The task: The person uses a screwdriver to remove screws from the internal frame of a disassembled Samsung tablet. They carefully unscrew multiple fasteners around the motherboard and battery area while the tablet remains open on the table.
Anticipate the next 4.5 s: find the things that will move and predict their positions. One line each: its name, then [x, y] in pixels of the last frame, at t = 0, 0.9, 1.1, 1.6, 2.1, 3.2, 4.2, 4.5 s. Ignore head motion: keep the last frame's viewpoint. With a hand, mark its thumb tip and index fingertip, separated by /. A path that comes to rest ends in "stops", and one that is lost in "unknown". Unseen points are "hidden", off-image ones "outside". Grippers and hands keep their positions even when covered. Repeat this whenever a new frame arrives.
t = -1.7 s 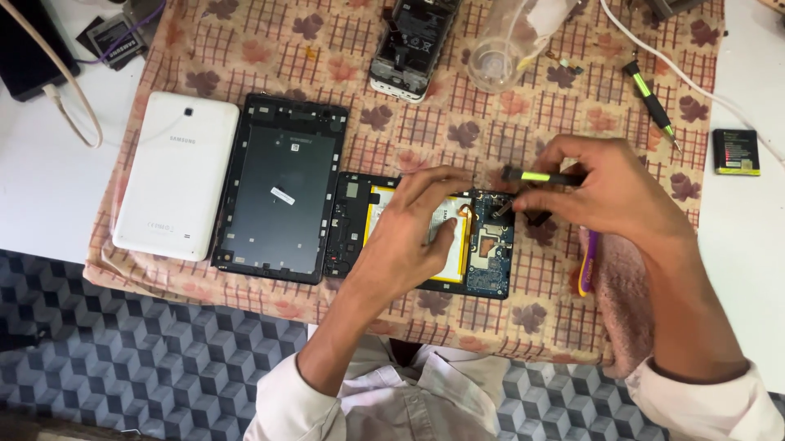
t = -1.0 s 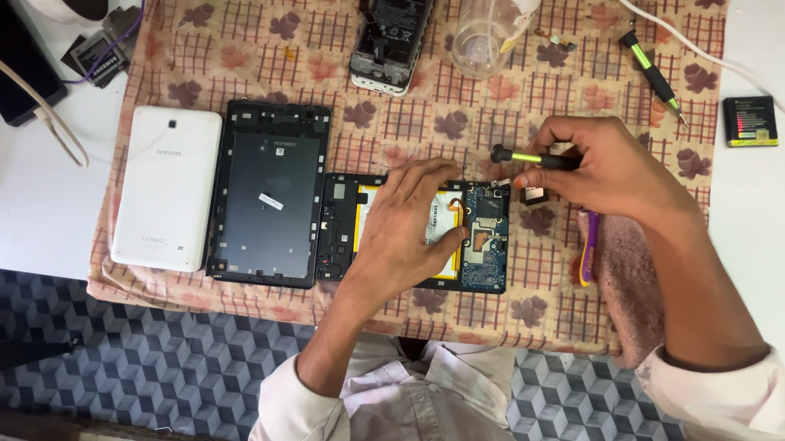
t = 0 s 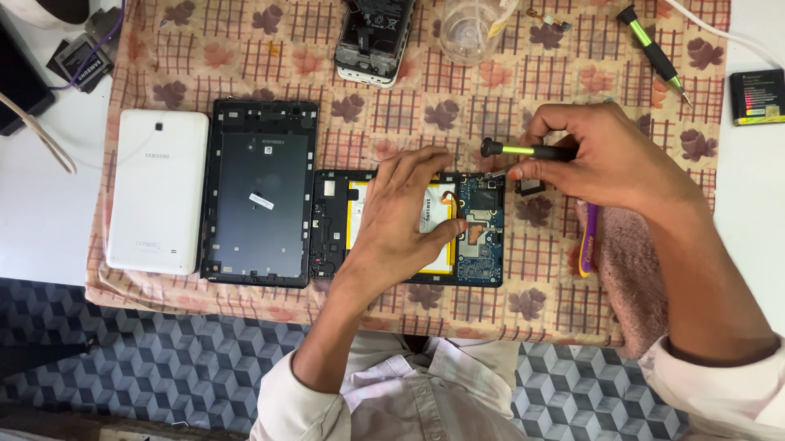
black and green screwdriver: [527, 149] [523, 155] [526, 153] [524, 155] [523, 155] [526, 154] [528, 153] [511, 158]
left hand: [461, 227]/[449, 158] [455, 229]/[456, 159] [455, 231]/[461, 164] [459, 233]/[458, 155] [456, 234]/[459, 154] [456, 224]/[456, 148] [455, 204]/[463, 154] [454, 193]/[455, 178]
right hand: [520, 171]/[530, 155] [521, 175]/[530, 161] [520, 173]/[532, 159] [520, 176]/[528, 160] [517, 174]/[529, 160] [522, 176]/[529, 161] [523, 178]/[534, 163] [505, 177]/[512, 165]

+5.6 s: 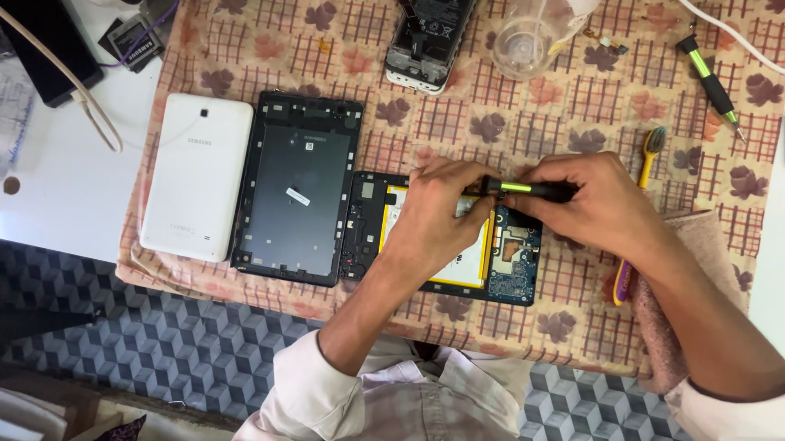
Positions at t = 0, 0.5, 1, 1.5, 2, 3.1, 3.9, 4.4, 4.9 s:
black and green screwdriver: [526, 189] [523, 185] [516, 190] [565, 135] [532, 180] [590, 166] [533, 189] [529, 182] [546, 177]
metal shield plate: [578, 206] [578, 206] [578, 206] [578, 206] hidden [571, 204] [519, 225] [516, 226] [527, 217]
left hand: [491, 199]/[493, 182] [492, 198]/[496, 177] [494, 208]/[503, 177] [497, 202]/[505, 171] [491, 196]/[499, 167] stops
right hand: [518, 203]/[516, 188] [520, 201]/[517, 194] [517, 207]/[517, 197] [541, 160]/[544, 159] [518, 200]/[527, 192] [567, 217]/[582, 159] [517, 209]/[520, 186] [512, 207]/[514, 181] [529, 195]/[526, 183]

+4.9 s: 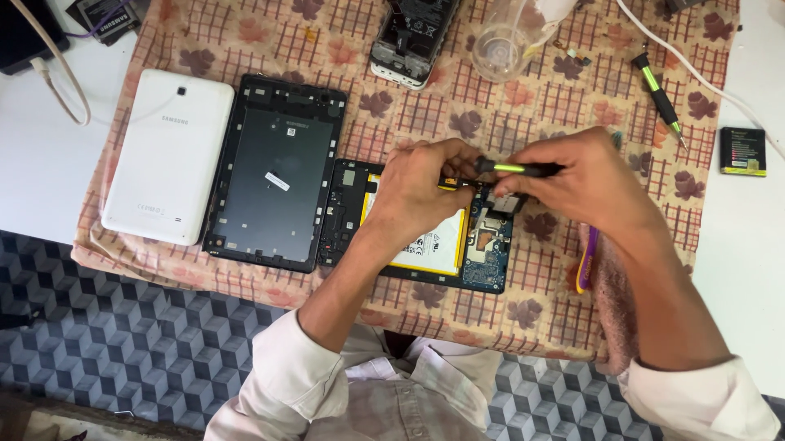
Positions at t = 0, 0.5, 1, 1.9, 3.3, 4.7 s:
black and green screwdriver: [519, 169] [504, 173] [507, 174] [518, 171] [523, 158] [504, 183]
left hand: [471, 193]/[476, 163] [469, 192]/[478, 164] [473, 194]/[481, 163] [475, 222]/[481, 149] [501, 188]/[499, 136] [495, 191]/[516, 143]
right hand: [504, 185]/[501, 174] [484, 195]/[496, 173] [496, 202]/[497, 178] [511, 197]/[501, 177] [515, 186]/[517, 169] [513, 205]/[518, 173]

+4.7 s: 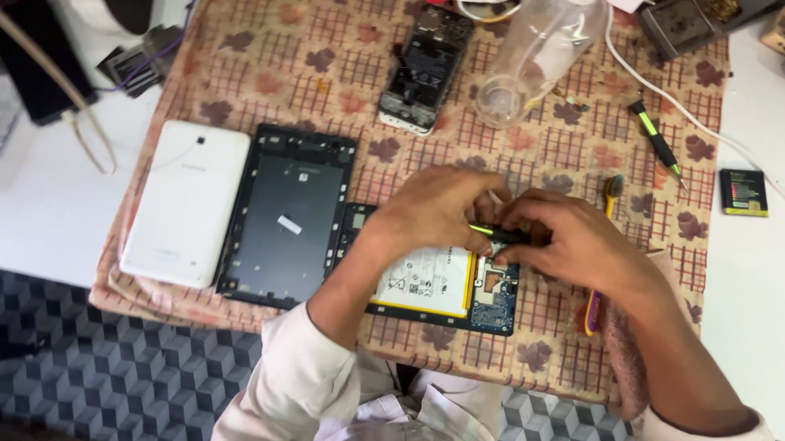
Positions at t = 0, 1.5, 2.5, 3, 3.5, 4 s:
black and green screwdriver: [497, 234] [551, 193] [541, 231] [533, 233] [538, 230] [538, 239]
left hand: [488, 246]/[506, 200] [465, 183]/[453, 175] [475, 256]/[465, 203] [472, 263]/[484, 209] stops
right hand: [506, 256]/[510, 224] [529, 205]/[527, 187] [529, 252]/[518, 239] [522, 257]/[509, 245] [527, 252]/[517, 239] [532, 261]/[515, 249]

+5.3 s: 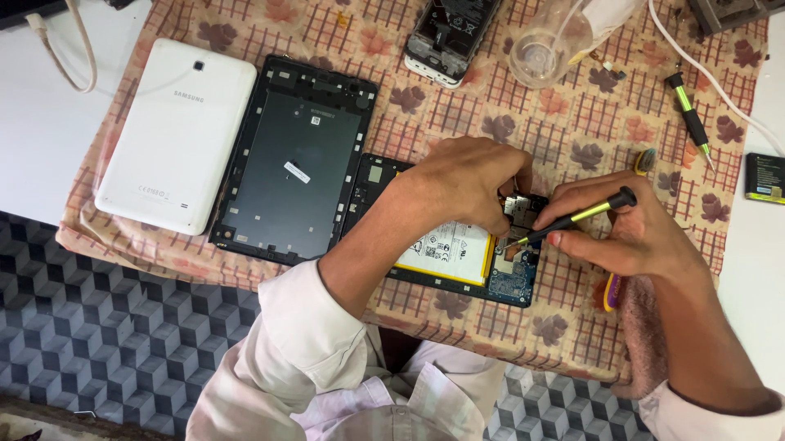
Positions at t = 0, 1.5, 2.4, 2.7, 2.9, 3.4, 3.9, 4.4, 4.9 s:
black and green screwdriver: [574, 217] [587, 219] [577, 221] [578, 221] [578, 221] [558, 240] [531, 235] [536, 227] [525, 231]
right hand: [554, 243]/[541, 227] [577, 243]/[555, 228] [561, 245]/[544, 231] [560, 242]/[543, 229] [560, 245]/[544, 231] [528, 254]/[522, 240] [529, 257]/[540, 195] [528, 249]/[532, 198] [517, 256]/[519, 227]

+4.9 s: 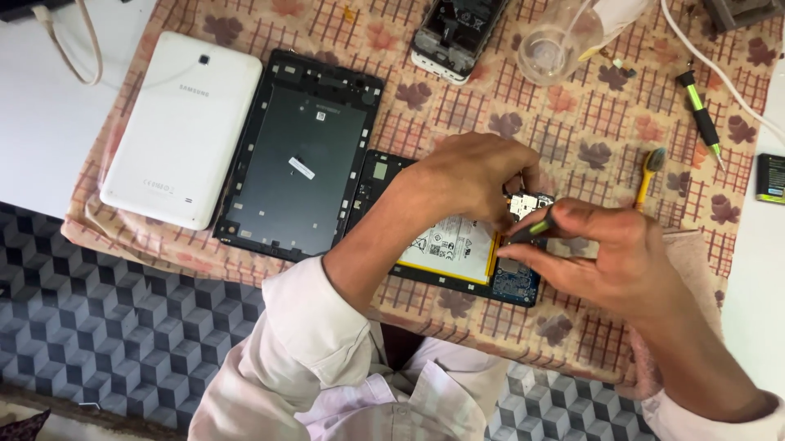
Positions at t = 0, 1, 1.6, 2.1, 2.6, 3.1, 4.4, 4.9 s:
black and green screwdriver: [532, 230] [543, 220] [538, 229] [537, 230] [529, 239] [540, 224] [569, 199] [592, 171]
left hand: [500, 233]/[528, 186] [500, 237]/[527, 188] [499, 235]/[526, 188] [501, 237]/[524, 189] [496, 237]/[519, 187] [495, 232]/[520, 187] [504, 236]/[524, 189] [399, 246]/[398, 244]
right hand: [523, 256]/[526, 227] [524, 249]/[543, 220] [525, 256]/[540, 216] [521, 265]/[534, 237] [519, 263]/[531, 222] [506, 248]/[536, 222] [551, 222]/[621, 154] [597, 165]/[647, 135]

